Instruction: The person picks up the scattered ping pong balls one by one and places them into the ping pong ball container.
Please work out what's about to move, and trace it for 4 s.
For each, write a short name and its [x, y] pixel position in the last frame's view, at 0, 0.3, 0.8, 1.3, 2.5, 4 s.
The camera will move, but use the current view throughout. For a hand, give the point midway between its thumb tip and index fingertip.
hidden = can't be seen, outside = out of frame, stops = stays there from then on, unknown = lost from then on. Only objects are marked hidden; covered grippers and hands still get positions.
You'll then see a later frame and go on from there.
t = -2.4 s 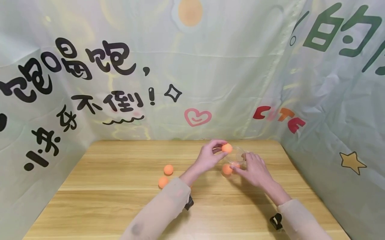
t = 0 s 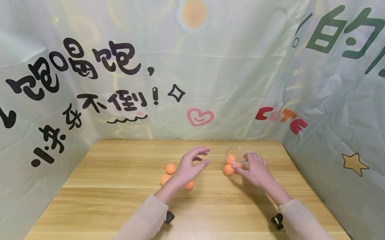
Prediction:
orange ping pong ball: [165, 180] [165, 180] [165, 180] [165, 180] [165, 181] [171, 173]
left hand: [213, 155] [205, 159] [188, 164] [177, 171] [171, 181] [175, 174]

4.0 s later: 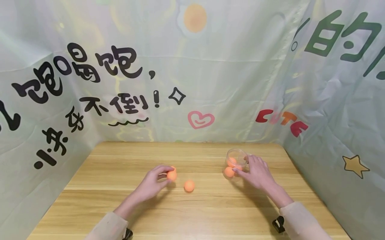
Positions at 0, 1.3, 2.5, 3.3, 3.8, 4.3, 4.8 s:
orange ping pong ball: [171, 175] [192, 165] [212, 156] [226, 155] [233, 153] [238, 156] [236, 166]
left hand: [176, 176] [197, 165] [216, 156] [232, 154] [238, 153] [243, 155] [242, 155]

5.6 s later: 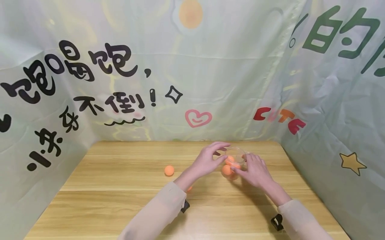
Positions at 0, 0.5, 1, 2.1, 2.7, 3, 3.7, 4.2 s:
orange ping pong ball: [189, 189] [189, 189] [189, 189] [189, 189] [187, 186] [189, 182] [194, 171] [202, 163]
left hand: [233, 151] [222, 154] [205, 162] [192, 183] [192, 186] [193, 183] [198, 171] [205, 163]

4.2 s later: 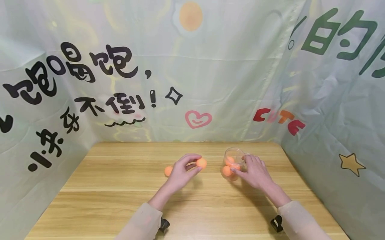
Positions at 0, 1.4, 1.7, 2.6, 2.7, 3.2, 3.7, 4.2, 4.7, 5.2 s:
orange ping pong ball: [202, 163] [232, 151] [235, 151] [236, 152] [237, 158] stops
left hand: [205, 163] [237, 151] [240, 151] [242, 151] [242, 152] [241, 152] [226, 154] [207, 157] [189, 162] [177, 166]

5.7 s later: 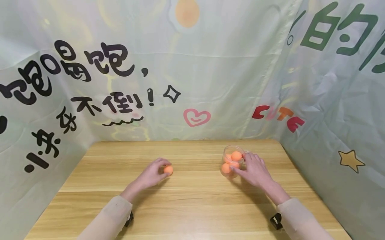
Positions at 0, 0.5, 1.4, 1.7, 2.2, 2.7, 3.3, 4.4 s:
orange ping pong ball: [168, 170] [168, 170] [175, 164] [181, 162] [192, 158] [203, 152] [215, 149] [230, 148]
left hand: [173, 170] [173, 171] [180, 165] [185, 162] [196, 158] [207, 152] [220, 149] [235, 148]

